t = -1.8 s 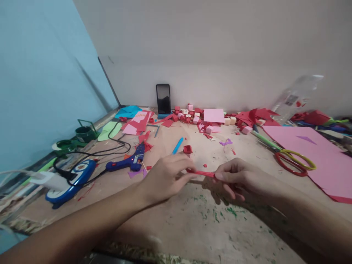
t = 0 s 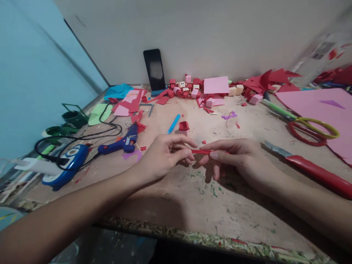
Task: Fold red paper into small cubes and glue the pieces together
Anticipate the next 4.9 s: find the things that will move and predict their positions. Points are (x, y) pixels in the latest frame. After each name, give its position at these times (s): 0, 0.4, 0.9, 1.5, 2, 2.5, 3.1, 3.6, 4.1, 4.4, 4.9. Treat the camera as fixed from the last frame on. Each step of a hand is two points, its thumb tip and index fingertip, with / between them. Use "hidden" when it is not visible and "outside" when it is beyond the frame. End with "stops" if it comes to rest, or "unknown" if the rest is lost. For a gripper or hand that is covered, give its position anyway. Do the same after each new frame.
thin red paper strip: (200, 152) (201, 150) (205, 157) (210, 168) (218, 178) (219, 178) (202, 164) (203, 166) (205, 165) (207, 169) (205, 165)
left hand: (195, 154)/(197, 151) (194, 152)/(194, 156) (195, 156)/(198, 159) (198, 163)/(200, 168) (199, 168)/(204, 172) (200, 167)/(201, 171) (200, 164)/(201, 165) (199, 166)/(200, 170) (198, 164)/(198, 166) (200, 166)/(201, 169) (200, 163)/(200, 169)
right hand: (204, 155)/(200, 156) (204, 155)/(198, 157) (202, 156)/(205, 164) (198, 165)/(203, 172) (199, 175)/(205, 176) (200, 173)/(204, 176) (200, 169)/(203, 182) (200, 170)/(204, 183) (201, 169)/(202, 179) (201, 170)/(202, 180) (200, 173)/(203, 183)

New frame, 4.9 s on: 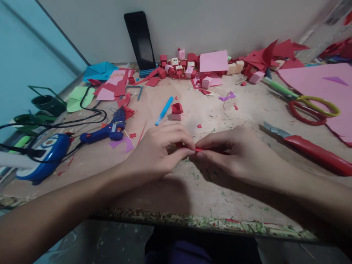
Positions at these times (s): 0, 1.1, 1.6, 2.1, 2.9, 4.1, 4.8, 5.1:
thin red paper strip: (199, 150) (200, 148) (200, 149) (195, 140) (196, 142) stops
left hand: (193, 148)/(194, 155) (192, 145)/(195, 152) (195, 150)/(196, 154) (189, 141)/(190, 145) (192, 144)/(192, 149) (192, 141)/(191, 145) (194, 144)/(196, 147) (193, 144)/(194, 147)
right hand: (194, 159)/(197, 168) (200, 155)/(204, 168) (199, 155)/(208, 171) (207, 146)/(208, 153) (204, 141)/(201, 151) (197, 145)/(203, 153) (198, 146)/(202, 155) (195, 148)/(199, 155)

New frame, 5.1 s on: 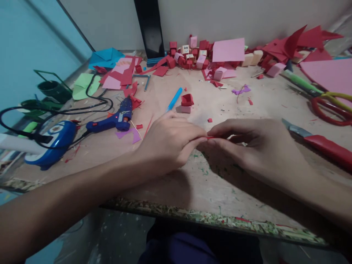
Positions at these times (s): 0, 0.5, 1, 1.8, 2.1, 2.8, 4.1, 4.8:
thin red paper strip: (210, 136) (211, 139) (216, 136) (219, 136) (214, 136) (214, 131) (213, 119) (213, 132)
left hand: (205, 138)/(204, 142) (200, 139)/(197, 147) (206, 136)/(200, 144) (213, 137)/(207, 143) (208, 137)/(204, 144) (203, 129)/(199, 137) (198, 118)/(194, 129) (210, 132)/(210, 137)
right hand: (207, 142)/(209, 149) (218, 146)/(234, 166) (223, 145)/(222, 151) (221, 141)/(218, 151) (219, 139)/(217, 154) (222, 133)/(216, 144) (231, 126)/(227, 137) (216, 136)/(208, 143)

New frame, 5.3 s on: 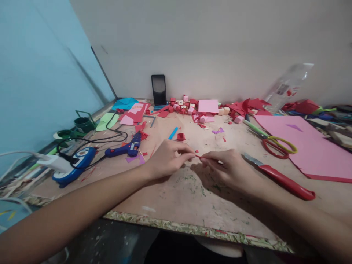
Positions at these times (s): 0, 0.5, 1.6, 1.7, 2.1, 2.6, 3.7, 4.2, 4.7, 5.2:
thin red paper strip: (199, 157) (199, 148) (201, 160) (200, 160) (200, 159) (200, 158) (204, 161) (201, 162) stops
left hand: (194, 155)/(194, 161) (186, 142)/(184, 150) (198, 160)/(198, 164) (199, 160)/(197, 163) (200, 161)/(201, 160) (197, 158)/(199, 162) (203, 163)/(204, 162) (201, 165)/(202, 167) (198, 165)/(197, 171) (200, 165)/(197, 168)
right hand: (204, 160)/(203, 169) (212, 154)/(217, 165) (205, 162)/(201, 166) (205, 163)/(200, 167) (205, 162)/(197, 165) (205, 160)/(200, 162) (207, 161)/(203, 164) (205, 162)/(203, 167) (204, 165)/(199, 170) (204, 164)/(204, 174)

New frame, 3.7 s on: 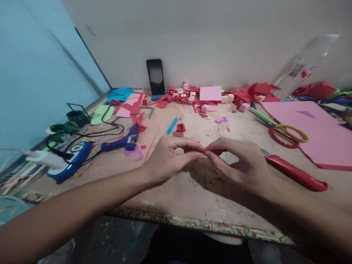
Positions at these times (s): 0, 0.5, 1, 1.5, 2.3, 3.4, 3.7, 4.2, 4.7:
thin red paper strip: (206, 153) (203, 155) (201, 156) (201, 156) (203, 151) (204, 152) (203, 156) (201, 158) (202, 160)
left hand: (205, 156)/(206, 154) (202, 157)/(203, 159) (199, 157)/(198, 164) (201, 158)/(198, 161) (201, 152)/(204, 154) (204, 156)/(203, 157) (205, 160)/(201, 161) (205, 165)/(199, 164) (206, 168)/(205, 163)
right hand: (209, 154)/(205, 156) (207, 154)/(204, 159) (206, 157)/(200, 163) (206, 157)/(206, 167) (205, 155)/(201, 162) (209, 154)/(205, 159) (206, 159)/(207, 163) stops

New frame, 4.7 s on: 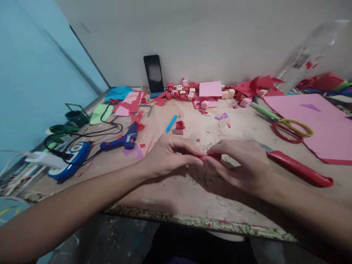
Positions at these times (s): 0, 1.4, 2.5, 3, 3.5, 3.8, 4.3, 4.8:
thin red paper strip: (202, 158) (199, 151) (201, 147) (203, 153) (202, 155) (199, 152) (200, 149) (200, 148)
left hand: (206, 166)/(205, 160) (203, 155)/(196, 150) (200, 150)/(203, 151) (207, 160)/(202, 156) (205, 163)/(203, 158) (203, 157)/(200, 155) (203, 155)/(198, 150) (200, 152)/(202, 152)
right hand: (206, 158)/(207, 162) (205, 155)/(199, 163) (205, 151)/(201, 157) (210, 152)/(206, 158) (207, 153)/(206, 160) (206, 154)/(201, 160) (203, 155)/(201, 160) (200, 155)/(197, 158)

